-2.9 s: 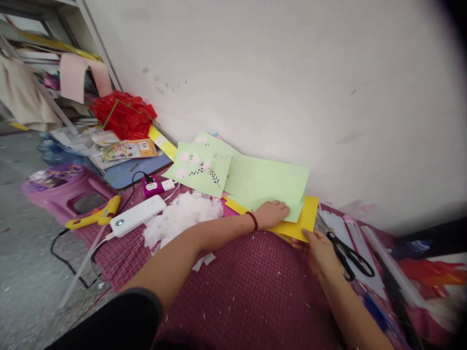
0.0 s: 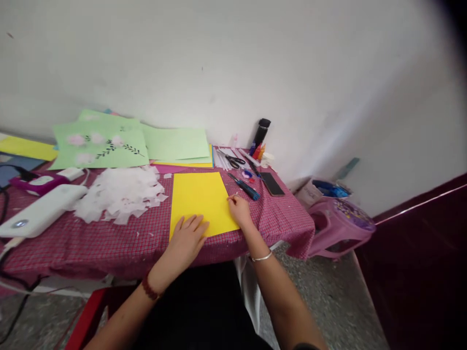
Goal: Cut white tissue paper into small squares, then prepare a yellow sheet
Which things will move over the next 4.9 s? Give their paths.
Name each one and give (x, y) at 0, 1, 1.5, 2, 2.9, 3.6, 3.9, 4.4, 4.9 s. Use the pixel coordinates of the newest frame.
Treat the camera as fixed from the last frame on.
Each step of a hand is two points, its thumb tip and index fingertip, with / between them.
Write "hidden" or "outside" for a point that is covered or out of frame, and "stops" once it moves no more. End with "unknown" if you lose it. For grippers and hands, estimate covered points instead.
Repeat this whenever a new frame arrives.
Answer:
black marker pen: hidden (255, 168) (255, 168) (255, 168) (253, 164) (255, 153) (243, 163) (225, 169) (227, 173)
left hand: (203, 233)/(209, 224) (215, 230)/(222, 217) (204, 232)/(221, 218) (207, 223)/(216, 221) (208, 223)/(218, 219) (205, 226)/(219, 217) (208, 228)/(215, 221) stops
right hand: (230, 199)/(226, 200) (256, 182)/(253, 183) (262, 165)/(259, 166) (261, 175)/(261, 174) (254, 172)/(257, 173) (255, 159)/(257, 148) (240, 166)/(239, 161) (223, 167)/(221, 169) (222, 168)/(221, 173)

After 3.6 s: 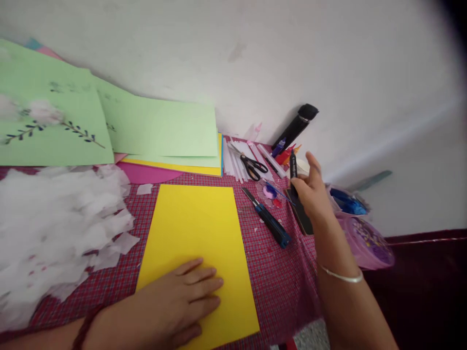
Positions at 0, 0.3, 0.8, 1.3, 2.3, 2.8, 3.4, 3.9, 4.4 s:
black marker pen: (293, 167) (288, 208) (245, 200) (245, 203) (247, 209) (249, 212) (263, 199) (244, 205) (229, 209)
left hand: (197, 322)/(225, 305) (203, 335)/(218, 310) (202, 333)/(217, 311) (202, 336)/(217, 307) (207, 335)/(219, 308) (201, 317)/(219, 287) (202, 324)/(217, 284) stops
right hand: (292, 180)/(297, 160) (282, 213)/(279, 199) (241, 198)/(237, 196) (239, 195)/(234, 199) unknown

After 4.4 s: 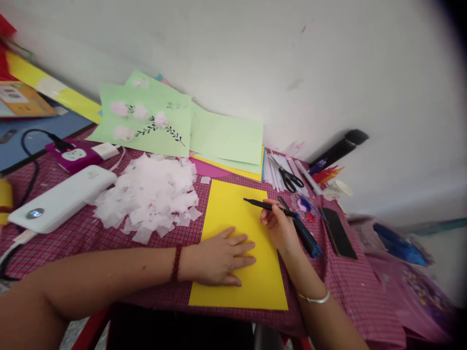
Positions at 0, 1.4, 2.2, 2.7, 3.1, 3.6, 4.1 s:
black marker pen: (271, 207) (253, 206) (265, 208) (260, 208) stops
left hand: (241, 288)/(255, 262) (248, 285)/(256, 271) (241, 258)/(248, 236) stops
right hand: (272, 205)/(265, 203) (248, 202)/(244, 202) (262, 203)/(258, 201) (257, 204)/(252, 202) stops

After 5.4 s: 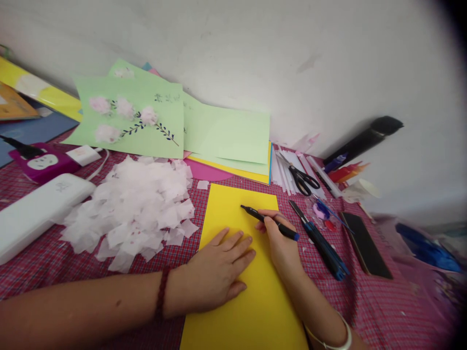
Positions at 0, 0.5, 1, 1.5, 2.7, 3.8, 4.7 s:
black marker pen: (271, 223) (270, 221) (303, 257) (304, 255) (304, 258) (302, 257) (279, 292)
left hand: (248, 287)/(255, 254) (247, 286)/(256, 255) outside/(270, 319) outside/(268, 332) outside/(269, 333) outside/(269, 333) outside/(263, 340)
right hand: (266, 218)/(259, 215) (267, 216)/(261, 214) (298, 252)/(294, 249) (298, 249)/(295, 248) (298, 251)/(295, 250) (296, 250)/(293, 249) (275, 283)/(265, 281)

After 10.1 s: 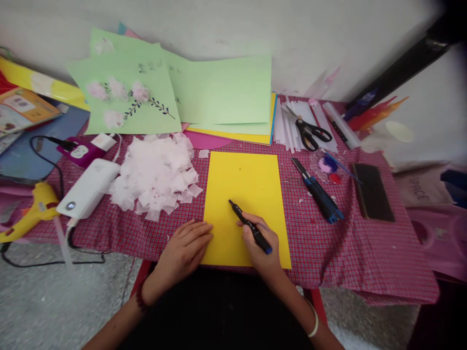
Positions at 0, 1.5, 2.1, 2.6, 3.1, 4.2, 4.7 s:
black marker pen: (250, 227) (280, 259) (280, 259) (280, 260) (281, 261) (279, 261) (288, 265)
left hand: (203, 243)/(213, 237) (231, 277)/(240, 272) (230, 274)/(239, 271) stops
right hand: (246, 227)/(242, 218) (273, 254)/(270, 249) (272, 253)/(270, 249) (272, 253)/(271, 249) (275, 254)/(271, 252) (274, 255)/(271, 253) (281, 258)/(279, 255)

